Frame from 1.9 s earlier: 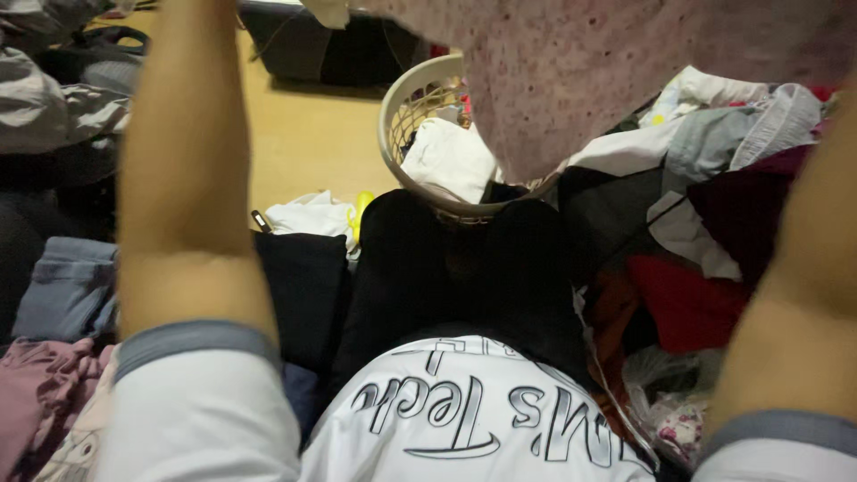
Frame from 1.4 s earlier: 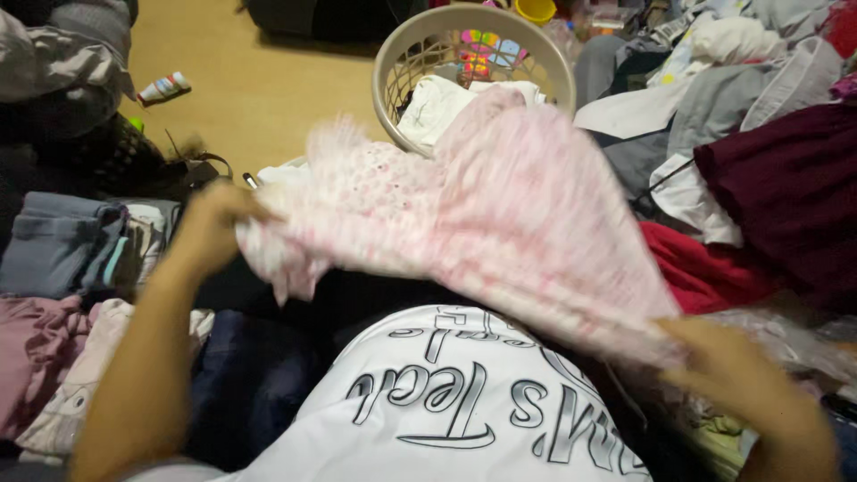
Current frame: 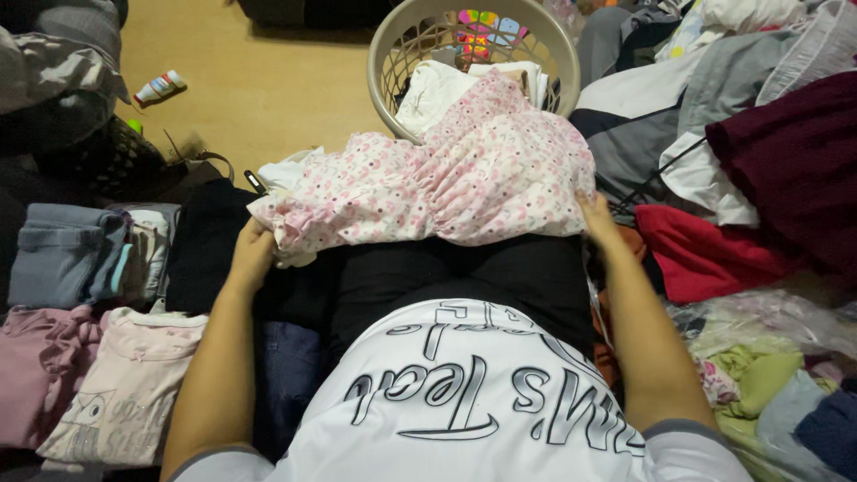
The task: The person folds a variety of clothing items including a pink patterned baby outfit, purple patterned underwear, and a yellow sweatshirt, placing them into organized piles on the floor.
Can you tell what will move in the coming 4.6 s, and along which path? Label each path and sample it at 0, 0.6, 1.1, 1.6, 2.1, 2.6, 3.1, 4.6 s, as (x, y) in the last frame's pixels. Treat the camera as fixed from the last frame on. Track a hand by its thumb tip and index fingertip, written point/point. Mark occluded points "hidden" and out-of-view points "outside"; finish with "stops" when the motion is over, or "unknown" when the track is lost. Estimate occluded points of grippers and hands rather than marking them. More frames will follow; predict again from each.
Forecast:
pink patterned baby dress: (442, 181) (444, 217) (438, 216) (446, 219) (441, 209) (445, 219) (445, 219) (453, 213)
left hand: (280, 225)/(286, 207) (258, 246)/(256, 227) (276, 242)/(284, 208) (393, 244)/(386, 195) (399, 235)/(399, 198) (413, 251)/(437, 227) (429, 151)/(423, 139) (463, 273)/(481, 263)
right hand: (575, 178)/(590, 175) (628, 275)/(644, 251) (544, 156)/(534, 135) (540, 139)/(538, 122) (613, 225)/(620, 206) (581, 268)/(588, 239) (574, 115)/(576, 116) (615, 290)/(618, 243)

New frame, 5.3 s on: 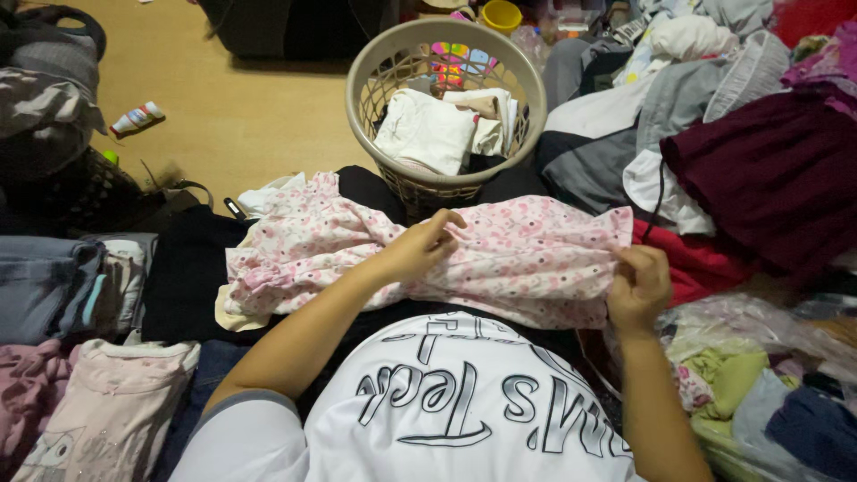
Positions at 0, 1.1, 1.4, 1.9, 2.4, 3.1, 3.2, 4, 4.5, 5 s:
pink patterned baby dress: (435, 261) (406, 257) (411, 258) (408, 254) (506, 247) (513, 238) (516, 239) (509, 244) (596, 249) (584, 255)
left hand: (456, 246)/(461, 230) (284, 230)/(282, 220) (285, 297)/(286, 266) (244, 263)/(259, 249) (481, 256)/(499, 237) (439, 215)/(445, 212) (444, 221)/(440, 211) (454, 223)/(433, 190) (588, 233)/(615, 170) (574, 220)/(569, 194)
right hand: (626, 266)/(621, 253) (508, 247)/(520, 210) (507, 245)/(517, 210) (434, 261)/(435, 201) (385, 307)/(401, 217) (447, 282)/(470, 216) (466, 283)/(489, 221) (484, 257)/(512, 205) (569, 223)/(572, 201) (570, 237)/(560, 225)

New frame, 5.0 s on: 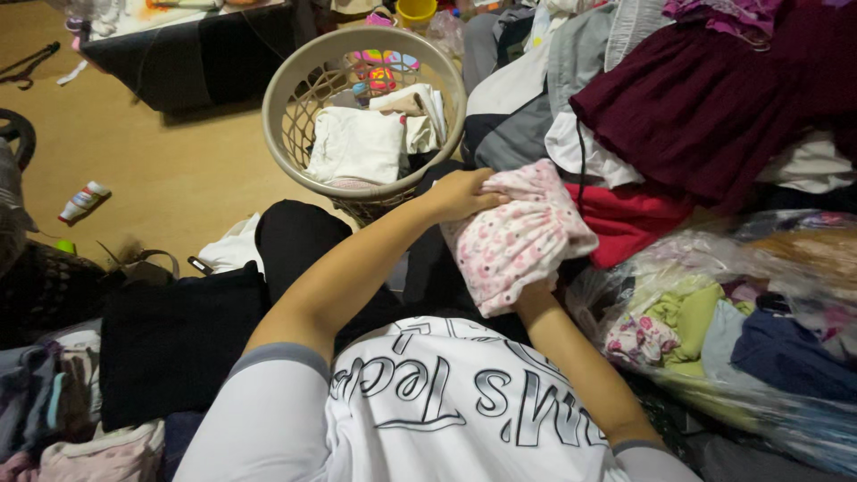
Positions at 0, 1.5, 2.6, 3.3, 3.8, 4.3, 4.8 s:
pink patterned baby dress: (520, 234) (462, 245) outside outside outside hidden hidden
left hand: (504, 203)/(496, 179) (436, 234)/(441, 195) outside outside outside (401, 242)/(394, 192) (494, 277)/(503, 246)
right hand: (501, 221)/(494, 211) (472, 212)/(470, 198) (171, 291)/(152, 261) (164, 358)/(138, 335) (206, 317)/(168, 273) (467, 228)/(482, 174) (664, 235)/(721, 200)

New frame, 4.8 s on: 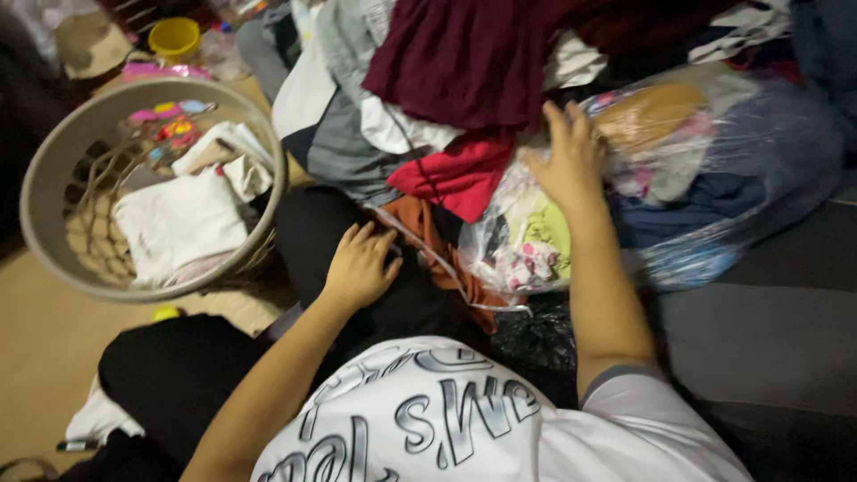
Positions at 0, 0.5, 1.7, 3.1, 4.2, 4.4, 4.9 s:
clear plastic bag of clothes: (669, 181) (679, 182) (669, 189) (487, 273) stops
mustard yellow garment: (649, 114) (649, 114) (603, 134) (460, 220) (407, 265) stops
multicolor patchwork underwear: hidden hidden hidden (432, 198) (322, 238) (274, 238) (166, 248)
purple plaid Hello Kitty underwear: hidden hidden hidden (464, 259) (390, 269) (373, 271) (373, 271)
left hand: (401, 258)/(396, 225) (395, 269)/(386, 253) (396, 265)/(388, 248) (402, 221)/(406, 196) (269, 195)/(260, 182) (184, 200)/(182, 189) outside
right hand: (523, 153)/(552, 103) (597, 153)/(619, 101) (631, 138)/(624, 89) (508, 179)/(497, 150) (407, 212)/(388, 194) (418, 181)/(401, 161) (338, 200)/(326, 150)

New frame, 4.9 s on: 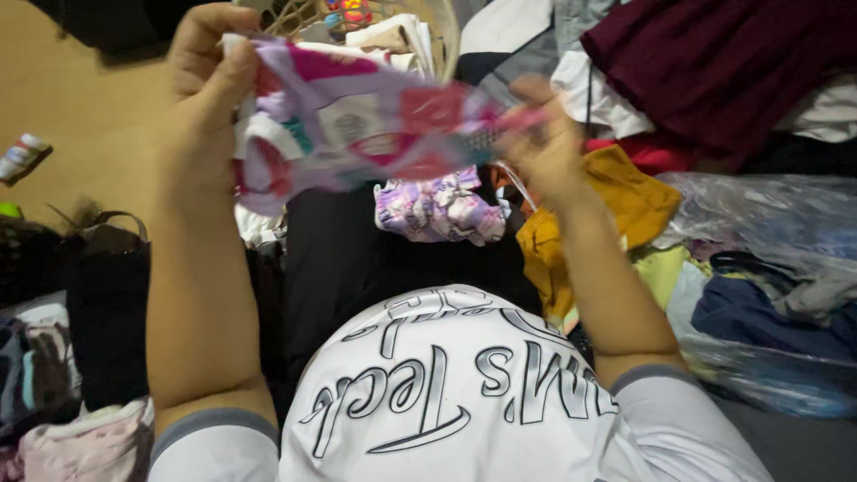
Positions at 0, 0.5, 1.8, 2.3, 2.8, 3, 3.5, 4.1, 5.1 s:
multicolor patchwork underwear: (375, 120) (328, 185) (444, 268) stops
purple plaid Hello Kitty underwear: (435, 208) (548, 181) (310, 243) (301, 216) (283, 123) (252, 93) (320, 213) (301, 146) (434, 346)
left hand: (247, 52)/(250, 39) (346, 125)/(347, 98) (290, 233)/(296, 168) (288, 211)/(271, 144) (122, 90)/(110, 69) (90, 100)/(77, 85) (267, 292)/(264, 277) (104, 96)/(93, 71) (198, 468)/(216, 396)
right hand: (502, 150)/(519, 97) (599, 156)/(594, 143) (377, 241)/(346, 206) (350, 149)/(352, 132) (384, 55)/(394, 42) (395, 69)/(412, 52) (448, 206)/(440, 196) (408, 0)/outside (431, 108)/(419, 107)

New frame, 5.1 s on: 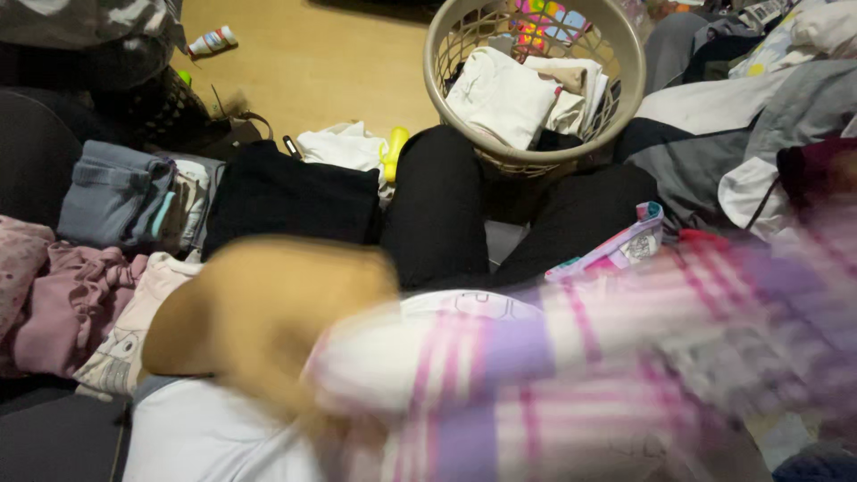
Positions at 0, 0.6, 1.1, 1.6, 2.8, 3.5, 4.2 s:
purple plaid Hello Kitty underwear: (576, 375) (553, 198) (460, 155) (443, 197) (434, 198) (431, 213) (468, 193)
left hand: (357, 374)/(376, 321) (395, 112)/(392, 98) (356, 178)/(358, 167) (375, 223)/(371, 218) (390, 162)/(386, 154) (410, 203)/(401, 178) (428, 202)/(429, 188)
right hand: (616, 158)/(605, 153) (770, 114)/(766, 116) (604, 179)/(610, 177) (550, 218)/(548, 221) (495, 168)/(498, 159) (481, 200)/(475, 207) (530, 145)/(539, 139)

